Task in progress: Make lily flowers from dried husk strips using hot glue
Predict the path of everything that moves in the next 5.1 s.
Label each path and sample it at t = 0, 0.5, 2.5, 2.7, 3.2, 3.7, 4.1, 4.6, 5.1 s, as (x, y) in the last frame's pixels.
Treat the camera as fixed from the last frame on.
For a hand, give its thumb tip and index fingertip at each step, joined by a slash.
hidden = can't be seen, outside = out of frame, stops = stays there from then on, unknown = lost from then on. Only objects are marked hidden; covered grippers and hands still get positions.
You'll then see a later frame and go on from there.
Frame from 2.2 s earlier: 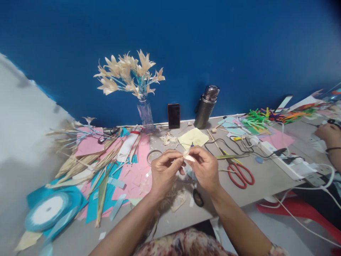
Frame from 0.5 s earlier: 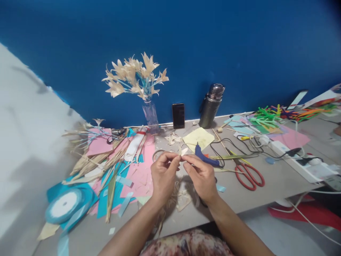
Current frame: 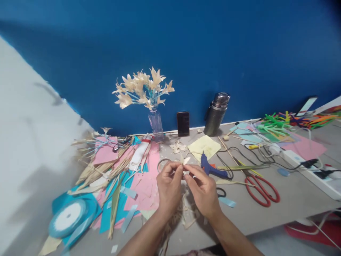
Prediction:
partly made husk lily flower: (184, 161) (182, 161) hidden (148, 165) (150, 170) (158, 171) (167, 171) (176, 161) (177, 167)
small dried husk petal: hidden hidden (176, 136) (176, 140) (164, 167) (166, 177) (174, 173) (194, 167) (184, 177)
right hand: (187, 174)/(182, 166) (187, 176)/(181, 169) (176, 138)/(178, 140) (174, 140)/(179, 144) (161, 172)/(166, 174) (165, 179)/(168, 179) (171, 175)/(175, 178) (197, 169)/(197, 170) (188, 170)/(187, 173)

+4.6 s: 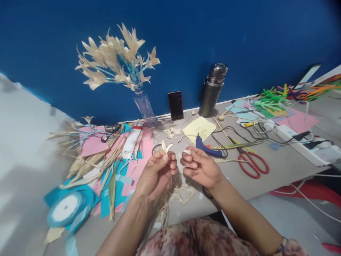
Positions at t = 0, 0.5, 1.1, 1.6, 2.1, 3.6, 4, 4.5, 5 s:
partly made husk lily flower: (166, 148) (168, 154) (171, 130) (182, 125) stops
small dried husk petal: (186, 152) (176, 163) hidden hidden hidden hidden hidden hidden hidden
blue hot glue gun: (204, 147) (204, 147) (201, 148) (200, 147) (219, 140) (213, 144) (213, 144) (210, 143) (203, 146)
left hand: (171, 156)/(169, 160) (171, 161)/(169, 164) (174, 134)/(172, 136) (181, 121)/(182, 123) (179, 117)/(180, 118) (188, 127)/(185, 130) (188, 126)/(184, 129) (189, 127)/(184, 130) (187, 129)/(183, 131)
right hand: (190, 154)/(189, 155) (180, 156)/(179, 159) (208, 156)/(206, 148) (207, 153)/(205, 144) (222, 147)/(219, 140) (211, 151)/(204, 148) (212, 152)/(204, 148) (210, 151)/(203, 150) (208, 151)/(208, 148)

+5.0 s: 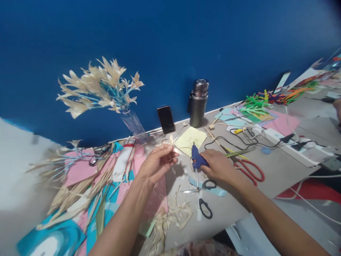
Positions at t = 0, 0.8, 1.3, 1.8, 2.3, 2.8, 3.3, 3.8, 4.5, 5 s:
partly made husk lily flower: (173, 143) (187, 167) (184, 174) (180, 171) (182, 170) (182, 170) (182, 170) (184, 171) (186, 173) (184, 174)
blue hot glue gun: (197, 159) (186, 182) stops
left hand: (175, 148)/(172, 149) (189, 175)/(186, 178) (186, 178)/(179, 176) (182, 177)/(177, 173) (184, 178)/(180, 174) (184, 176)/(180, 172) (185, 178)/(181, 176) (186, 177)/(182, 175) (188, 182)/(186, 178) (188, 182)/(185, 179)
right hand: (203, 165)/(202, 161) (197, 177)/(193, 180) (195, 174)/(194, 178) (195, 178)/(193, 181) (192, 171)/(193, 176) (191, 171)/(191, 175) (189, 173)/(190, 176) (192, 173)/(193, 177) (198, 172)/(198, 180) (196, 175)/(194, 181)

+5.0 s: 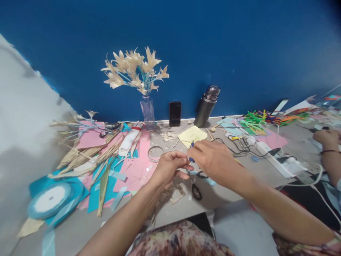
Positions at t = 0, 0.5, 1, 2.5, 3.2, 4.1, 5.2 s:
partly made husk lily flower: (188, 154) (189, 155) (188, 153) (184, 152) (181, 152) (170, 151) (144, 148)
left hand: (191, 160)/(188, 158) (191, 162)/(188, 160) (190, 158)/(185, 158) (184, 154)/(180, 156) (183, 154)/(178, 156) (168, 152)/(166, 157) (147, 153)/(141, 159)
right hand: (198, 155)/(196, 159) (195, 155)/(196, 158) (208, 147)/(204, 150) (186, 155)/(185, 157) (192, 160)/(190, 165) (190, 155)/(184, 162) (191, 138)/(187, 139)

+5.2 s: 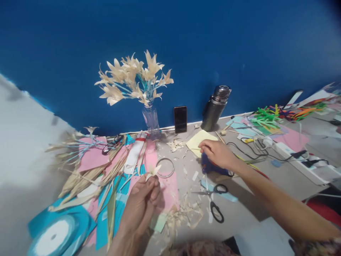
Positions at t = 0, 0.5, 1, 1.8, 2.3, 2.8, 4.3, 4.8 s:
partly made husk lily flower: (154, 171) (144, 167) (115, 171) (72, 203) (120, 190) (147, 185) (178, 188) (178, 187)
left hand: (159, 179)/(152, 185) (148, 172)/(143, 180) (128, 173)/(121, 178) (90, 213)/(79, 220) (129, 201)/(121, 210) (150, 195)/(143, 199) (182, 196)/(177, 200) (183, 197)/(176, 199)
right hand: (204, 148)/(198, 150) (186, 129)/(184, 133) (183, 132)/(184, 133) (201, 156)/(203, 164) (282, 203)/(278, 209) (285, 200)/(286, 206) (190, 196)/(189, 196) (191, 198)/(189, 199)

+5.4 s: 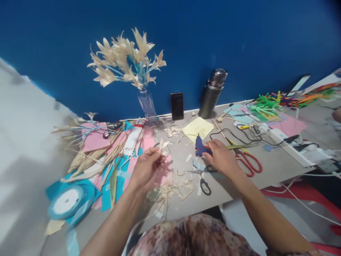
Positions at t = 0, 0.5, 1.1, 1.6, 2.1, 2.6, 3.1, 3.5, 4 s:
partly made husk lily flower: (163, 146) (182, 127) (183, 125) (195, 128) (195, 128) (196, 128) (195, 129) (191, 126) (188, 126)
blue hot glue gun: (201, 149) (200, 148) (227, 134) (222, 138) (221, 139) (221, 140) (218, 139) (218, 138) (212, 141)
left hand: (165, 150)/(160, 154) (185, 123)/(180, 123) (185, 123)/(181, 122) (194, 124)/(191, 123) (195, 126)/(192, 124) (195, 127)/(193, 125) (194, 127)/(193, 124) (190, 125)/(187, 123) (188, 127)/(186, 125)
right hand: (204, 153)/(204, 148) (206, 152)/(206, 148) (232, 135)/(221, 137) (226, 141)/(215, 144) (224, 141)/(214, 146) (222, 145)/(213, 148) (221, 144)/(212, 147) (220, 143)/(211, 145) (212, 145)/(210, 146)

